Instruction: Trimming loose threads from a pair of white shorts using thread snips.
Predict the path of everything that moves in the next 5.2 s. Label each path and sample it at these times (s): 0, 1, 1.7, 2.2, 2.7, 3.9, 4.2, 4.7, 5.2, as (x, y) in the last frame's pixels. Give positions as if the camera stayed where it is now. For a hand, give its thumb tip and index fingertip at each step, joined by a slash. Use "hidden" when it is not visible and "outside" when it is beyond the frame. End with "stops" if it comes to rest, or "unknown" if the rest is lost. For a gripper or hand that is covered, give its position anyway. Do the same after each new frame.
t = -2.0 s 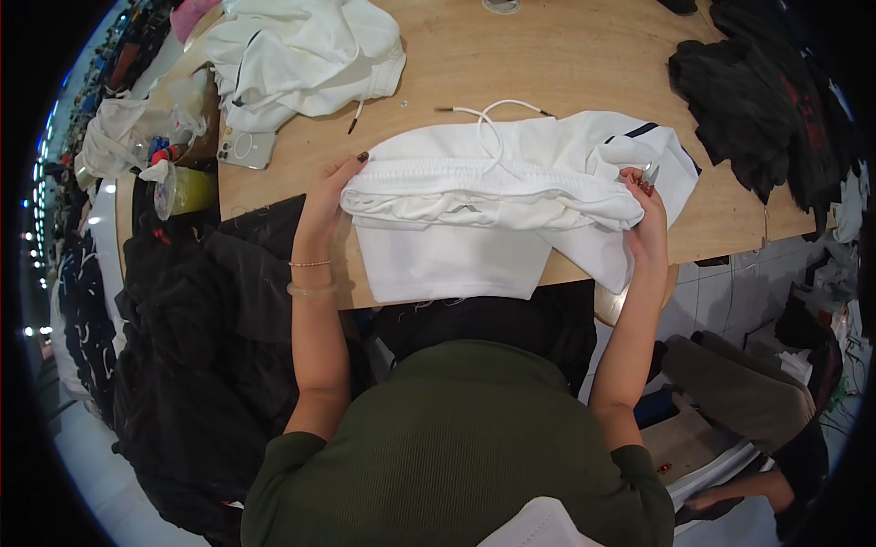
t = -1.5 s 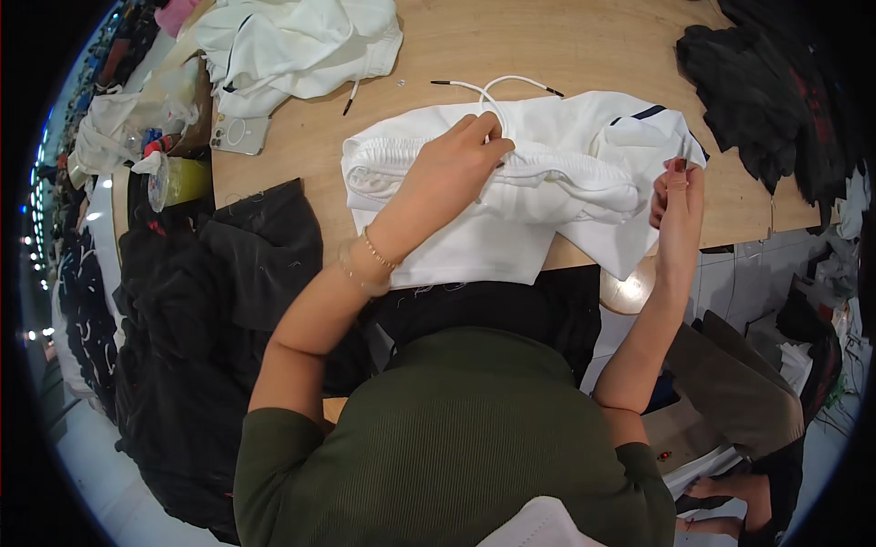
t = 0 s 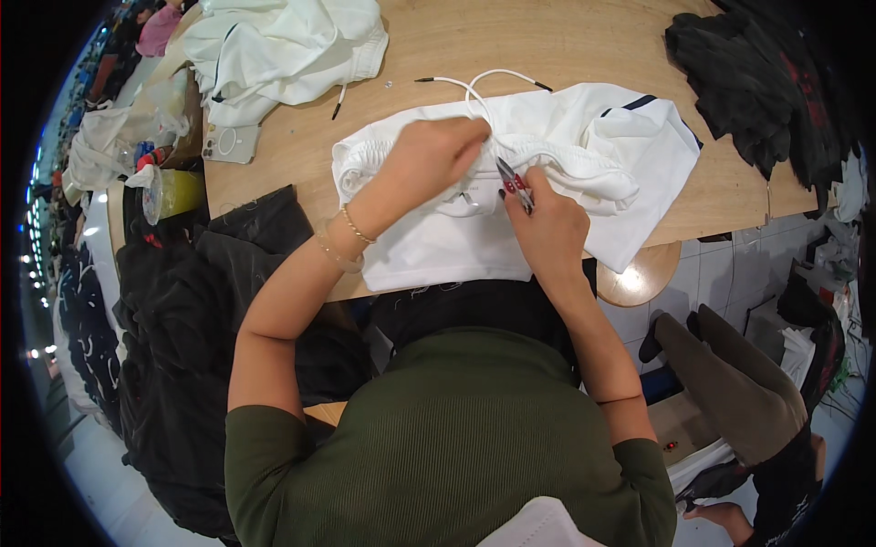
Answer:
white drawstring shorts: (509, 185) (483, 180) (498, 179) (513, 181) (507, 175) (499, 174) (502, 191) (501, 174) (493, 169)
red-handled thread snips: (515, 185) (589, 127) (678, 147) (632, 166) (627, 151) (633, 181) (617, 172) (691, 146) (637, 195)
left hand: (468, 138)/(474, 128) (378, 148)/(382, 138) (380, 137)/(380, 129) (377, 115)/(370, 103) (496, 162)/(493, 161) (383, 168)/(396, 166) (391, 223)/(400, 211) (315, 139)/(310, 109) (348, 189)/(332, 172)
right hand: (515, 193)/(528, 191) (590, 136)/(587, 118) (655, 139)/(650, 138) (606, 166)/(601, 168) (610, 148)/(607, 157) (630, 150)/(609, 165) (616, 178)/(610, 186) (669, 145)/(677, 144) (618, 197)/(636, 194)

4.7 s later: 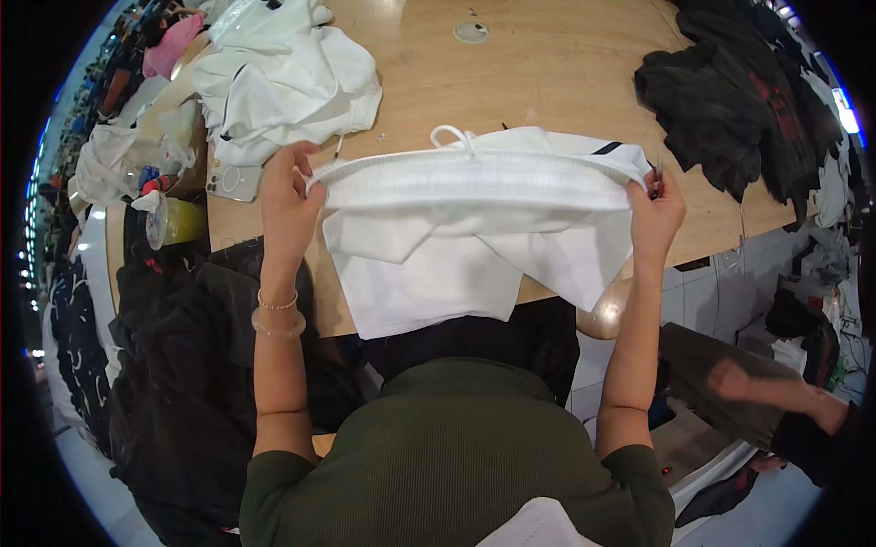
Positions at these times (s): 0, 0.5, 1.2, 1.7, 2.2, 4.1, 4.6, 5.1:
white drawstring shorts: (479, 219) (474, 214) (473, 206) (480, 214) (474, 219) (471, 214) (475, 218) (437, 186)
red-handled thread snips: (656, 179) (609, 230) (510, 218) (544, 228) (524, 194) (580, 179) (345, 225) (812, 129)
left hand: (315, 184)/(311, 156) (342, 232)/(327, 215) (461, 270)/(471, 271) (454, 191)/(461, 181) (457, 194)/(460, 181) (461, 214)/(466, 203) (349, 287)/(334, 281) (221, 272)/(219, 245)
right hand: (634, 181)/(642, 179) (591, 234)/(608, 230) (510, 218)/(509, 195) (524, 242)/(539, 215) (513, 210)/(543, 195) (553, 181)/(572, 181) (343, 234)/(329, 211) (767, 95)/(743, 33)

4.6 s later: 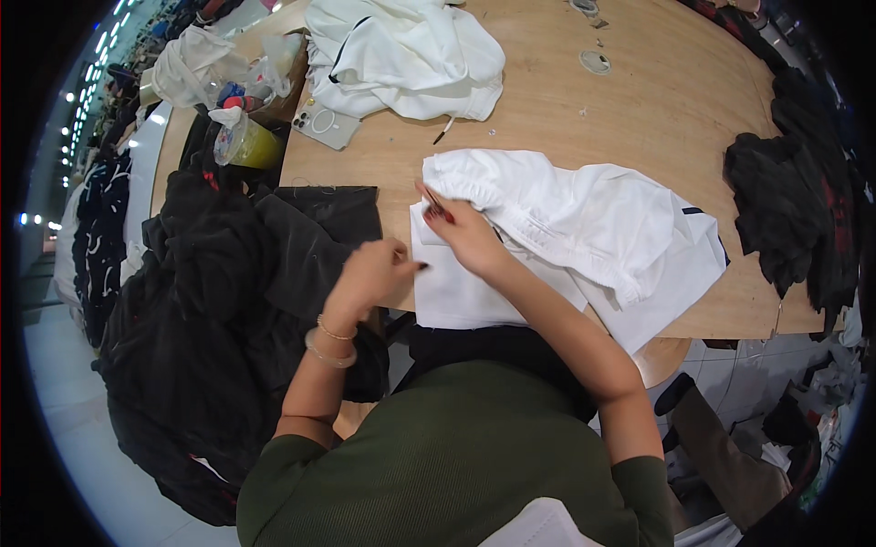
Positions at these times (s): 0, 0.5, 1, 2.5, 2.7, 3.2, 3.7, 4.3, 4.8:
white drawstring shorts: (561, 239) (589, 208) (569, 221) (562, 228) (560, 227) (553, 233) stops
red-handled thread snips: (435, 205) (862, 260) (709, 270) (675, 279) (673, 278) (625, 203) (617, 220) (598, 220) (597, 216)
left hand: (415, 265)/(400, 255) (298, 210)/(306, 182) (520, 227)/(544, 196) (653, 246)/(656, 248) (652, 245)/(655, 248) (569, 215)/(572, 202) (562, 207)/(564, 203) (571, 202)/(571, 202) (568, 201)/(569, 200)
right hand: (431, 213)/(423, 186) (839, 222)/(836, 161) (682, 255)/(706, 224) (674, 290)/(689, 293) (672, 290)/(686, 291) (626, 222)/(632, 213) (613, 229)/(619, 220) (601, 226)/(609, 222) (602, 220)/(608, 217)

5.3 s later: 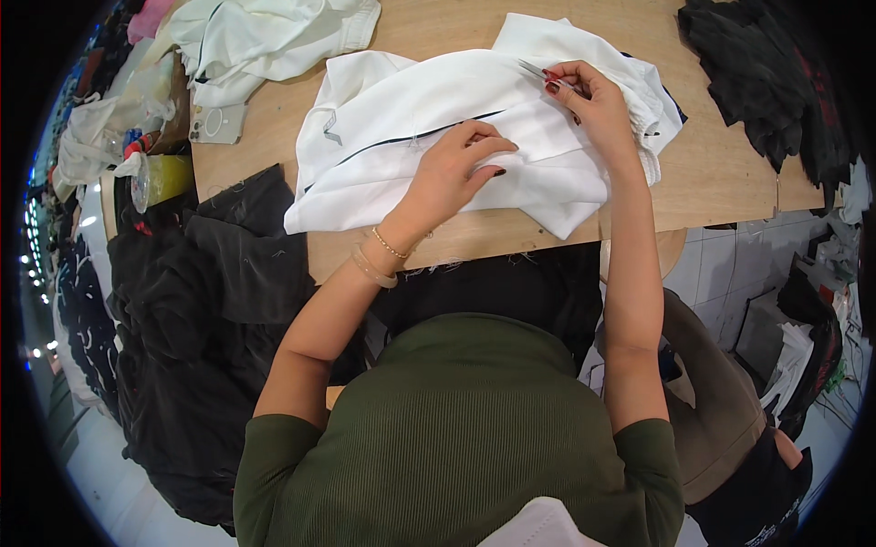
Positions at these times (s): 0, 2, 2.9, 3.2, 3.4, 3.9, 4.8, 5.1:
white drawstring shorts: (472, 134) (483, 130) (482, 135) (482, 135) (479, 135) (544, 122) (563, 120) (555, 104)
red-handled thread snips: (550, 78) (555, 150) (572, 132) (641, 134) (600, 123) (432, 104) (711, 184) (519, 156)
left hand: (497, 173)/(507, 150) (519, 153)/(518, 152) (354, 117)/(362, 112) (281, 161)/(287, 169) (327, 193)/(324, 196) (349, 135)/(314, 86) (379, 140)/(384, 113) (464, 179)/(477, 156)
right hand: (553, 89)/(549, 77) (561, 155)/(565, 149) (573, 146)/(574, 130) (611, 125)/(605, 135) (568, 127)/(560, 136) (381, 132)/(375, 106) (696, 178)/(697, 153) (536, 161)/(526, 133)

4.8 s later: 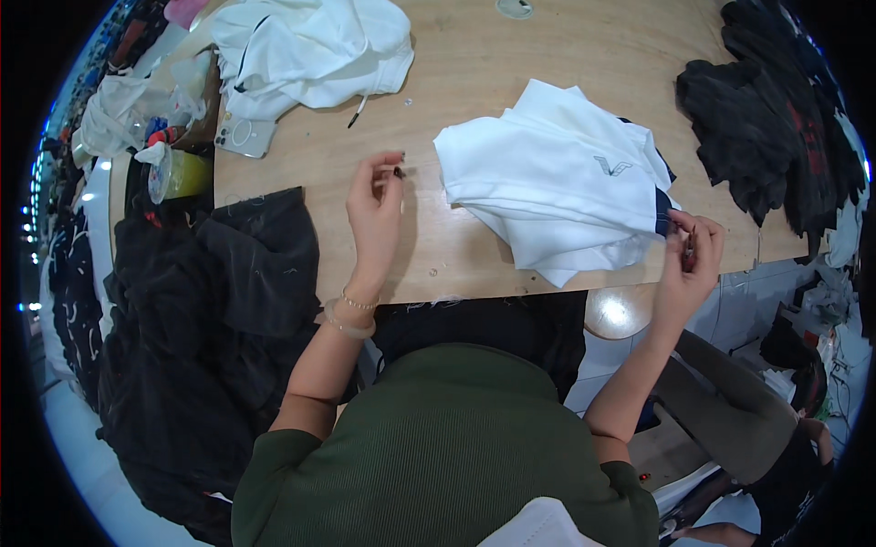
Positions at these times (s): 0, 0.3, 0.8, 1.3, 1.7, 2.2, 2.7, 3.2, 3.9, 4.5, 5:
red-handled thread snips: (687, 239) (521, 210) (578, 219) (567, 205) (568, 205) (567, 203) (601, 165) (642, 123) (620, 163) (592, 182) (608, 187)
left hand: (398, 182)/(406, 158) (470, 227)/(483, 207) (467, 185)/(478, 186) (480, 191)/(497, 187) (479, 192)/(500, 195) (477, 194)/(501, 196) (468, 149)/(458, 123) (487, 169)/(508, 184) (489, 159)/(512, 179) (483, 154)/(510, 171) (483, 152)/(512, 161)
right hand: (674, 235)/(676, 213) (535, 216)/(529, 190) (551, 228)/(558, 210) (554, 215)/(580, 196) (552, 217)/(578, 198) (547, 219)/(576, 193) (581, 177)/(581, 169) (615, 126)/(609, 121) (591, 154)/(595, 137) (570, 182)/(588, 177) (570, 166)/(586, 168)

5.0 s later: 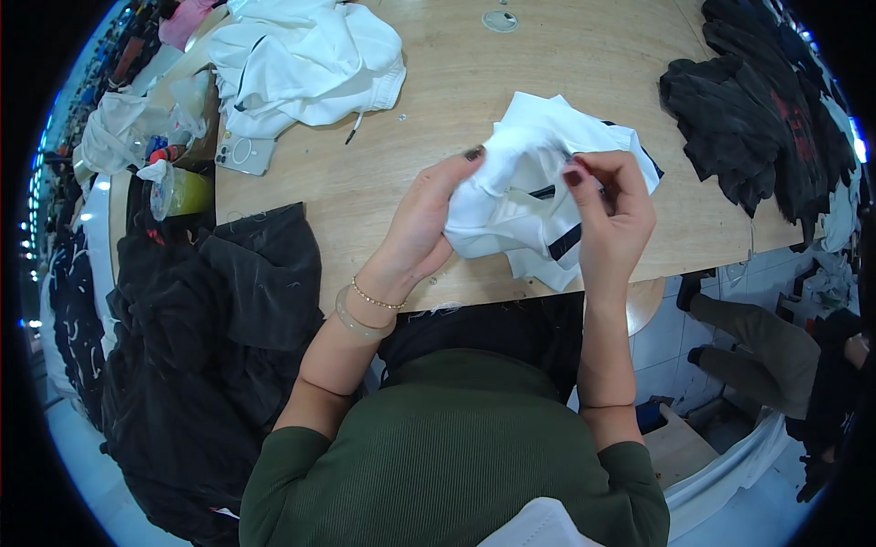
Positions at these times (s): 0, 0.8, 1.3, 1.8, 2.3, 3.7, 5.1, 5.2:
white drawstring shorts: (541, 189) (538, 188) (544, 191) (656, 52) (550, 78) (548, 137) (444, 147) (445, 158)
red-handled thread snips: (595, 185) (721, 231) (647, 253) hidden (789, 130) (655, 224) hidden hidden
left hand: (477, 159)/(505, 166) (413, 142)/(446, 129) (487, 235)/(518, 216) unknown
right hand: (559, 168)/(574, 168) (715, 213)/(724, 199) (631, 247)/(635, 239) unknown

